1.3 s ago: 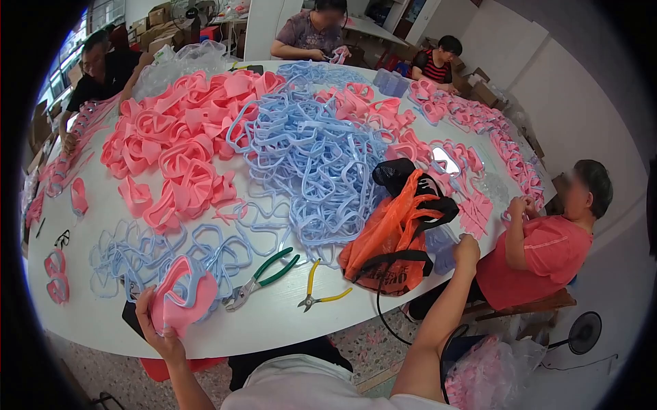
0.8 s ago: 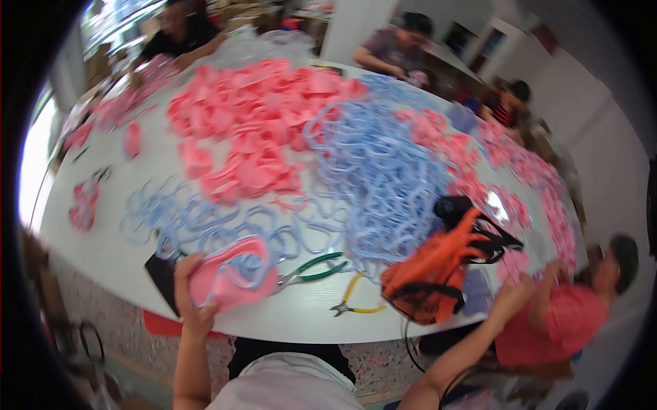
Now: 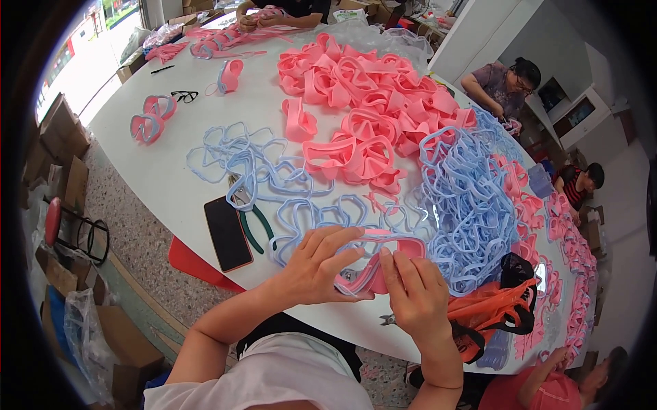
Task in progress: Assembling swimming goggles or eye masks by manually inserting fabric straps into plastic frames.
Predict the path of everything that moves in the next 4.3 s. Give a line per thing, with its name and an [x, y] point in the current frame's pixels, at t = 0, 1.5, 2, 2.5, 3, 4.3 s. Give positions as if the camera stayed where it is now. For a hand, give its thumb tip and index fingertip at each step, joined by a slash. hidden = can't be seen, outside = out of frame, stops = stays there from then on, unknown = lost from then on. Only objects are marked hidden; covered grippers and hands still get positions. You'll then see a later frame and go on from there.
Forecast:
pink goggle mask with blue rim: [378, 264] [370, 249] [360, 259] [353, 244] [363, 241] [370, 247]
clear goggle lens: [374, 252] [372, 247] [364, 258] [356, 242] [366, 238] [370, 243]
left hand: [369, 292]/[361, 248] [342, 252]/[360, 233] [358, 258]/[358, 250] [350, 236]/[347, 233] [347, 246]/[342, 220] [342, 271]/[361, 229]
right hand: [394, 274]/[388, 249] [387, 249]/[394, 237] [377, 255]/[385, 246] [379, 265]/[388, 250] [388, 259]/[399, 250] [402, 261]/[405, 235]

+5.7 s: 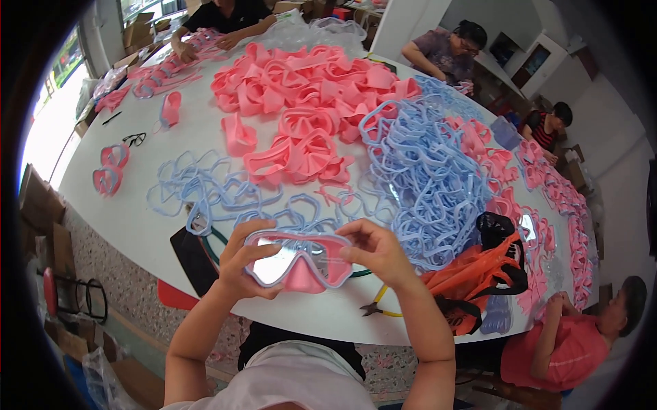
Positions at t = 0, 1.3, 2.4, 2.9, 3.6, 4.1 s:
pink goggle mask with blue rim: [300, 261] [223, 268] [245, 269] [276, 279] [289, 297] [289, 273]
clear goggle lens: [300, 254] [221, 260] [243, 262] hidden hidden hidden
light blue plastic retaining frame: hidden [408, 168] [354, 205] [279, 284] [291, 303] [292, 284]
left hand: [284, 281]/[277, 247] [210, 292]/[196, 261] [235, 290]/[215, 256] [291, 308]/[242, 272] [279, 311]/[264, 316] [296, 305]/[286, 267]
right hand: [340, 251]/[337, 233] [411, 151]/[407, 154] [366, 199]/[367, 185] [300, 270]/[292, 251] [302, 302]/[294, 275] [306, 284]/[307, 262]

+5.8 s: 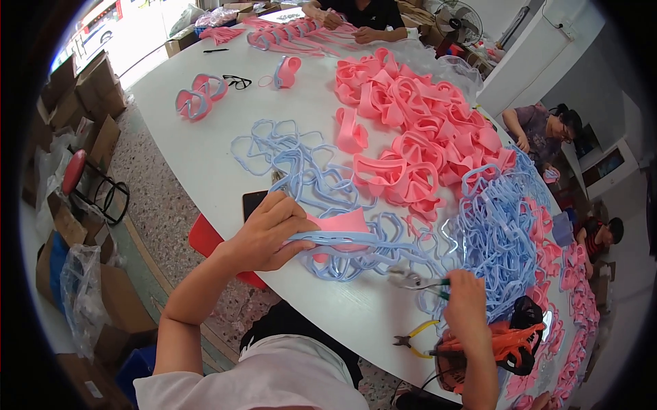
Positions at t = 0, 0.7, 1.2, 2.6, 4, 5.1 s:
pink goggle mask with blue rim: [334, 238] [344, 253] [348, 251] [359, 248] [355, 225] [357, 222]
light blue plastic retaining frame: [334, 247] [343, 259] [348, 256] [357, 257] [355, 223] [357, 222]
green-handled slip-joint pliers: [427, 284] [410, 259] [409, 255] [426, 258] [422, 253] [420, 248]
left hand: [307, 245]/[316, 228] [332, 262]/[341, 243] [345, 263]/[352, 243] [349, 262]/[350, 244] [346, 215]/[343, 200] [346, 221]/[342, 207]
right hand: [450, 294]/[448, 285] [448, 251]/[448, 238] [444, 250]/[447, 241] [460, 249]/[462, 237] [448, 277]/[446, 253] [451, 264]/[452, 258]

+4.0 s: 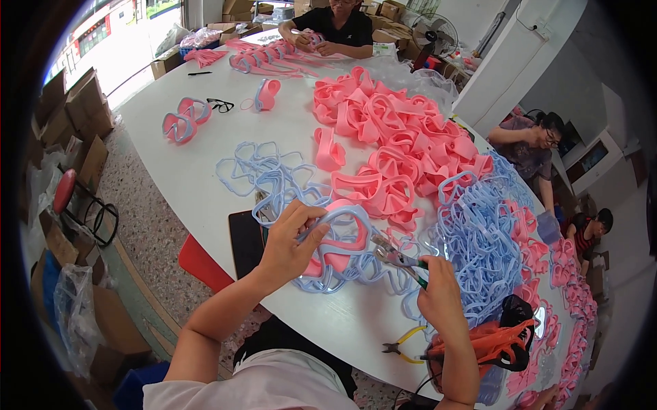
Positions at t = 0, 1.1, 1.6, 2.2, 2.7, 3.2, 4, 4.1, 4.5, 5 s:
pink goggle mask with blue rim: [335, 238] [337, 235] [321, 211] [322, 208] [320, 210] [318, 208] [329, 222] [338, 231] [363, 254] [370, 255]
light blue plastic retaining frame: [335, 236] [337, 235] [317, 212] [318, 208] [316, 209] [314, 207] [321, 222] [331, 231] [355, 254] [367, 254]
green-handled slip-joint pliers: [402, 261] [399, 257] [397, 269] [375, 268] [374, 270] [370, 267] [368, 313] [368, 313] [381, 322] [381, 322]
left hand: [326, 229]/[323, 215] [326, 235]/[321, 222] [293, 187]/[300, 189] [294, 199]/[292, 194] [292, 206]/[287, 199] [289, 210]/[284, 200] [296, 202]/[304, 197] [306, 208]/[315, 203] [335, 229]/[340, 220] [347, 234]/[346, 223]
right hand: [430, 283]/[426, 260] [431, 271]/[432, 264] [417, 292]/[417, 272] [394, 294]/[397, 273] [392, 295]/[394, 278] [388, 293]/[392, 277] [375, 328]/[388, 321] [377, 317]/[390, 307] [373, 278]/[376, 269] [387, 252]/[401, 255]

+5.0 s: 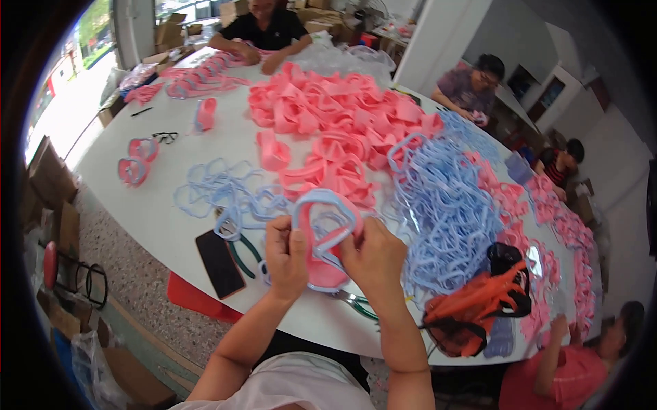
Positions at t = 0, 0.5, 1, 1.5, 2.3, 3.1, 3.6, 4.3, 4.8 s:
pink goggle mask with blue rim: [326, 241] [326, 232] [333, 235] [322, 247] [335, 233] [347, 216] [348, 221] [308, 211] [304, 218]
light blue plastic retaining frame: [323, 241] [324, 233] [333, 235] [320, 247] [329, 239] hidden hidden [310, 212] [308, 224]
green-handled slip-joint pliers: [359, 304] [359, 304] [359, 304] [359, 304] [359, 304] [359, 304] [359, 304] [355, 300] [381, 235]
left hand: [297, 227]/[295, 216] [305, 231]/[297, 225] [319, 229]/[300, 213] [323, 242]/[333, 220] [329, 246]/[336, 227] [339, 235]/[343, 223] [340, 230]/[343, 221] [298, 220]/[293, 208] [294, 232]/[292, 220]
right hand: [345, 234]/[359, 233] [323, 255]/[337, 245] [334, 248]/[343, 246] [343, 260]/[341, 249] [339, 245]/[343, 230] [362, 236]/[362, 219] [363, 231]/[366, 211] [379, 310]/[381, 299] [424, 254]/[414, 221]

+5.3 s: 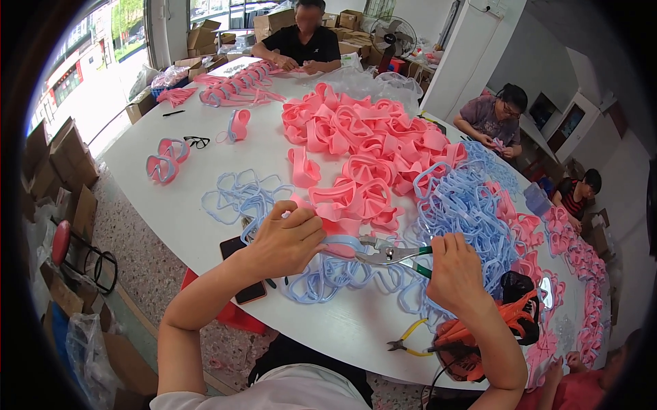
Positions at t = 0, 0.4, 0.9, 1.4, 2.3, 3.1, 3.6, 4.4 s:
pink goggle mask with blue rim: [331, 236] [329, 235] [331, 235] [331, 236] [335, 237] [338, 203] [346, 218] [347, 229]
light blue plastic retaining frame: [335, 242] [333, 241] [335, 242] [335, 243] [338, 239] [343, 203] [350, 222] [352, 237]
green-handled slip-joint pliers: [398, 255] [399, 253] [402, 252] [401, 255] [406, 249] [395, 236] [424, 232] [427, 242]
left hand: [320, 245]/[321, 233] [318, 243]/[320, 232] [320, 244]/[321, 235] [318, 246]/[320, 237] [321, 243]/[319, 236] [334, 214]/[323, 211] [337, 231]/[332, 224] [337, 241]/[337, 229]
right hand: [441, 268]/[438, 251] [440, 266]/[438, 248] [443, 262]/[442, 246] [440, 264]/[439, 248] [444, 262]/[443, 246] [406, 271]/[416, 250] [450, 257]/[457, 223] [469, 248]/[466, 229]

